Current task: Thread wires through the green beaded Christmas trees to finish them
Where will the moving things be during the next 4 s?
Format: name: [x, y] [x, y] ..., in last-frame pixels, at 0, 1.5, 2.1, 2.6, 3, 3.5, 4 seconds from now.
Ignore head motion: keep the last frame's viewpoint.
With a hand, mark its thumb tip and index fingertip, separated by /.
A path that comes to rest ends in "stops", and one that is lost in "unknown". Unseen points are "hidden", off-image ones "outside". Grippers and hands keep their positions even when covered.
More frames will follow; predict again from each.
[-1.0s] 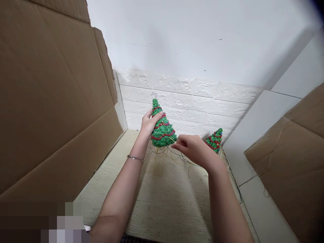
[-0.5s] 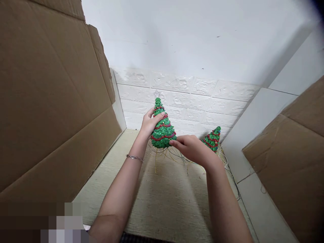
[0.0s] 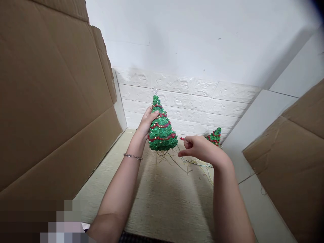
green beaded Christmas tree: [161, 128] [155, 122] [151, 124] [144, 126] [134, 128] [141, 136] [151, 129]
left hand: [160, 111]/[159, 108] [152, 105]/[154, 108] [143, 103]/[147, 103] [132, 107]/[138, 107] [115, 107]/[129, 106] [123, 109]/[138, 111] [143, 106]/[148, 107]
right hand: [177, 153]/[189, 151] [170, 132]/[166, 121] [165, 139]/[159, 132] [159, 150]/[160, 131] [168, 129]/[165, 122] [155, 158]/[153, 148] [146, 153]/[144, 145]

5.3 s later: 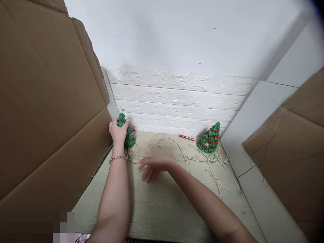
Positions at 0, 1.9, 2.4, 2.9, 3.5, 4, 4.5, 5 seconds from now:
green beaded Christmas tree: [209, 139] [209, 139] [209, 139] [210, 130] [191, 127] [164, 142] [168, 151] [173, 147]
clear star topper on blue wire: [192, 145] [192, 145] [192, 145] [192, 145] [192, 145] [192, 145] [209, 130] [244, 101]

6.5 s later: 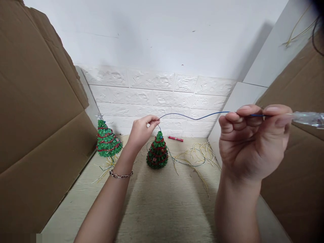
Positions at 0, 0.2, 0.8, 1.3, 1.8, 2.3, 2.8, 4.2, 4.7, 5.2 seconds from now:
clear star topper on blue wire: hidden hidden [305, 110] [296, 109] [236, 104] [210, 112] [201, 113] [166, 118] [160, 125] [160, 126]
left hand: [158, 122]/[160, 122] [158, 123]/[159, 123] [161, 125]/[164, 125] [164, 129]/[166, 130] [165, 129]/[166, 123] [171, 127]/[170, 130] [167, 130]/[168, 123] [157, 119]/[159, 113] [161, 124]/[163, 123] [161, 125]/[163, 126]
right hand: [282, 111]/[269, 114] [277, 111]/[265, 113] [273, 105]/[260, 108] [262, 107]/[250, 111] [223, 104]/[214, 108] [202, 108]/[199, 110] [188, 112]/[186, 112] [167, 119]/[164, 122] [160, 128]/[157, 124] [162, 127]/[160, 129]

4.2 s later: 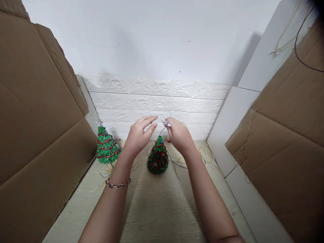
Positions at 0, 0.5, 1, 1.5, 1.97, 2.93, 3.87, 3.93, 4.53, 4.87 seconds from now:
clear star topper on blue wire: [166, 124] [160, 131] [162, 132] stops
thin green wire: [173, 161] [173, 161] [173, 161] [173, 161] [173, 161] [176, 157] [203, 93] [205, 93] [184, 122] [159, 125]
left hand: [157, 125]/[160, 118] [161, 129]/[163, 128] [162, 130]/[163, 131] [165, 133]/[162, 135] [165, 133]/[162, 125] [153, 122]/[154, 120] [180, 140]/[184, 132] [182, 144]/[185, 133] [183, 143]/[192, 137] [154, 117]/[155, 113]
right hand: [167, 124]/[164, 128] [160, 133]/[157, 129] [163, 132]/[161, 134] [163, 133]/[164, 136] [174, 134]/[172, 134] [169, 144]/[171, 147] [198, 114]/[201, 113] [198, 114]/[200, 112] [187, 115]/[188, 111] [176, 118]/[169, 136]

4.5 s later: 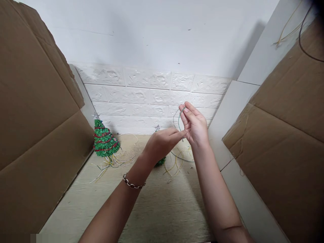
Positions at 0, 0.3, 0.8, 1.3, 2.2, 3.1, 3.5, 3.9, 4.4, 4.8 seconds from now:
green beaded Christmas tree: [160, 161] [160, 161] [160, 161] [160, 161] [154, 148] [152, 149] [153, 148] [153, 146] [152, 125] [154, 129]
clear star topper on blue wire: [157, 128] [157, 128] [157, 128] [157, 128] [157, 128] [157, 128] [157, 128] [154, 124] [139, 89] [157, 91]
thin green wire: [180, 115] [154, 116] [173, 119] [194, 135] [221, 179] [164, 130] [164, 132] [163, 131] [162, 113] [166, 108]
left hand: [179, 136]/[188, 131] [149, 109]/[150, 105] [154, 123]/[156, 125] [147, 145]/[154, 130] [161, 139]/[152, 137] [154, 133]/[154, 134] [152, 140]/[151, 131] [158, 150]/[160, 137] [159, 125]/[150, 113] [163, 130]/[155, 115]
right hand: [184, 109]/[186, 104] [172, 111]/[165, 129] [194, 105]/[191, 111] [210, 100]/[204, 105] [192, 138]/[187, 148] [160, 130]/[157, 132] [161, 131]/[160, 133] [161, 131]/[157, 132] [168, 112]/[166, 113] [173, 110]/[170, 111]

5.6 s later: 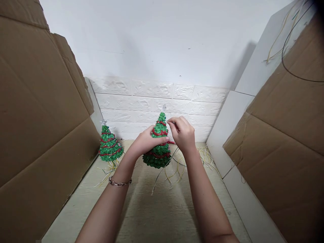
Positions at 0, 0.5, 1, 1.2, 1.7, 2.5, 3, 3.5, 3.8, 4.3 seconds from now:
green beaded Christmas tree: [158, 142] [156, 141] [156, 137] [155, 135] [157, 131] [149, 130] [156, 130] [154, 132] [150, 129] [150, 131]
clear star topper on blue wire: [164, 108] [163, 108] [167, 107] [162, 105] [172, 111] [154, 100] [170, 109] [161, 103] [150, 98] [157, 103]
thin green wire: [173, 128] [172, 125] [171, 156] [167, 124] [171, 126] [167, 122] [168, 123] [167, 123] [166, 121] hidden
left hand: [168, 138]/[164, 130] [167, 140]/[161, 128] [166, 138]/[160, 124] [164, 135]/[157, 121] [164, 137]/[156, 117] [159, 129]/[146, 113] [163, 136]/[154, 115] [163, 132]/[153, 114] [158, 129]/[148, 114] [159, 132]/[148, 114]
right hand: [170, 122]/[167, 124] [170, 123]/[167, 125] [165, 125]/[161, 124] [168, 125]/[160, 119] [175, 126]/[172, 111] [167, 131]/[165, 128] [170, 123]/[170, 127] [162, 129]/[165, 119] [161, 129]/[162, 131] unknown

